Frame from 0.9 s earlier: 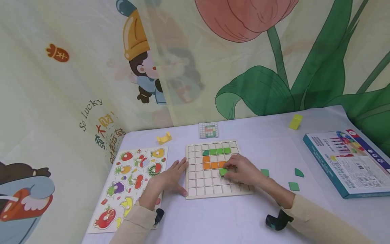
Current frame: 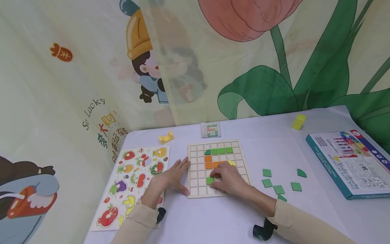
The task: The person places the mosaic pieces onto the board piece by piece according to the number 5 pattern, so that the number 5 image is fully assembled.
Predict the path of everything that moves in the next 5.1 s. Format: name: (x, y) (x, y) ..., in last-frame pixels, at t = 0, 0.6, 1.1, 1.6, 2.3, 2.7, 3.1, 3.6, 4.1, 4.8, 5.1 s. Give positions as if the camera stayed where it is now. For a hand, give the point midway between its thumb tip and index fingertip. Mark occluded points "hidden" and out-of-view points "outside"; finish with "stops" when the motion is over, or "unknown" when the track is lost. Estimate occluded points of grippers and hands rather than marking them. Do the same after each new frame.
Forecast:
green square tile: (267, 173) (267, 173) (267, 173) (267, 173) (257, 168) (239, 170) (234, 171) stops
right hand: (210, 183) (226, 174) (261, 168) (267, 175) (257, 169) (239, 171) (234, 172) (234, 171) (238, 170) (265, 184) (265, 186)

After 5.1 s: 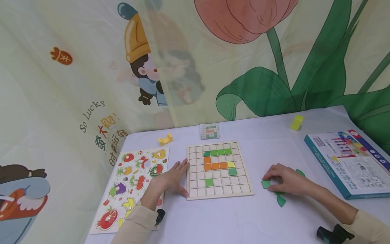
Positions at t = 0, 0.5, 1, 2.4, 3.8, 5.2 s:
green square tile: (266, 184) (255, 178) (238, 178) (234, 179) stops
green quarter-circle tile: (300, 173) (300, 173) (300, 173) (300, 173) (296, 169) (249, 166)
right hand: (264, 186) (254, 181) (237, 180) (246, 174) (293, 171) (247, 168)

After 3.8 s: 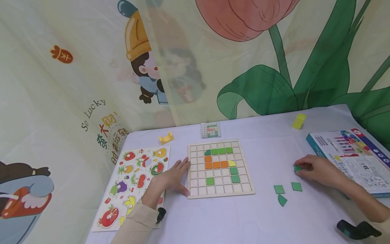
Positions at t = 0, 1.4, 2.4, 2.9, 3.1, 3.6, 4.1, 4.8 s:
green quarter-circle tile: (298, 169) (250, 165) (239, 186) stops
right hand: (294, 170) (248, 167) (237, 188) (236, 189) (236, 189) (236, 190) (237, 189) (260, 177)

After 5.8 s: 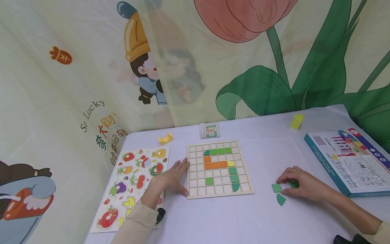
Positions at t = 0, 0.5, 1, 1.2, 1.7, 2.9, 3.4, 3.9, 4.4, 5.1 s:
green square tile: (277, 188) (267, 182) (235, 181) (228, 185) stops
green square tile: (294, 184) (294, 184) (294, 184) (294, 184) (294, 184) (294, 184) (294, 185) (295, 185) (293, 184) (239, 176)
right hand: (277, 189) (268, 183) (238, 183) (230, 188) (229, 190) (230, 189) (262, 175) (295, 186) (292, 186) (238, 178)

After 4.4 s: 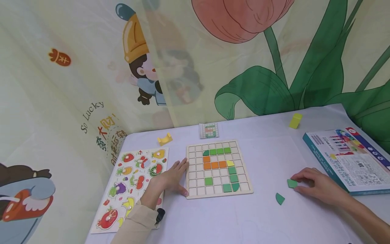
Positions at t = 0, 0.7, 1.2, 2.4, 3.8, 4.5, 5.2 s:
green square tile: (292, 183) (238, 176) (219, 188) stops
green quarter-circle tile: (280, 199) (280, 199) (280, 199) hidden (280, 196) (267, 187) (211, 190)
right hand: (291, 185) (237, 178) (219, 190) (230, 183) (280, 198) (269, 191) (215, 192)

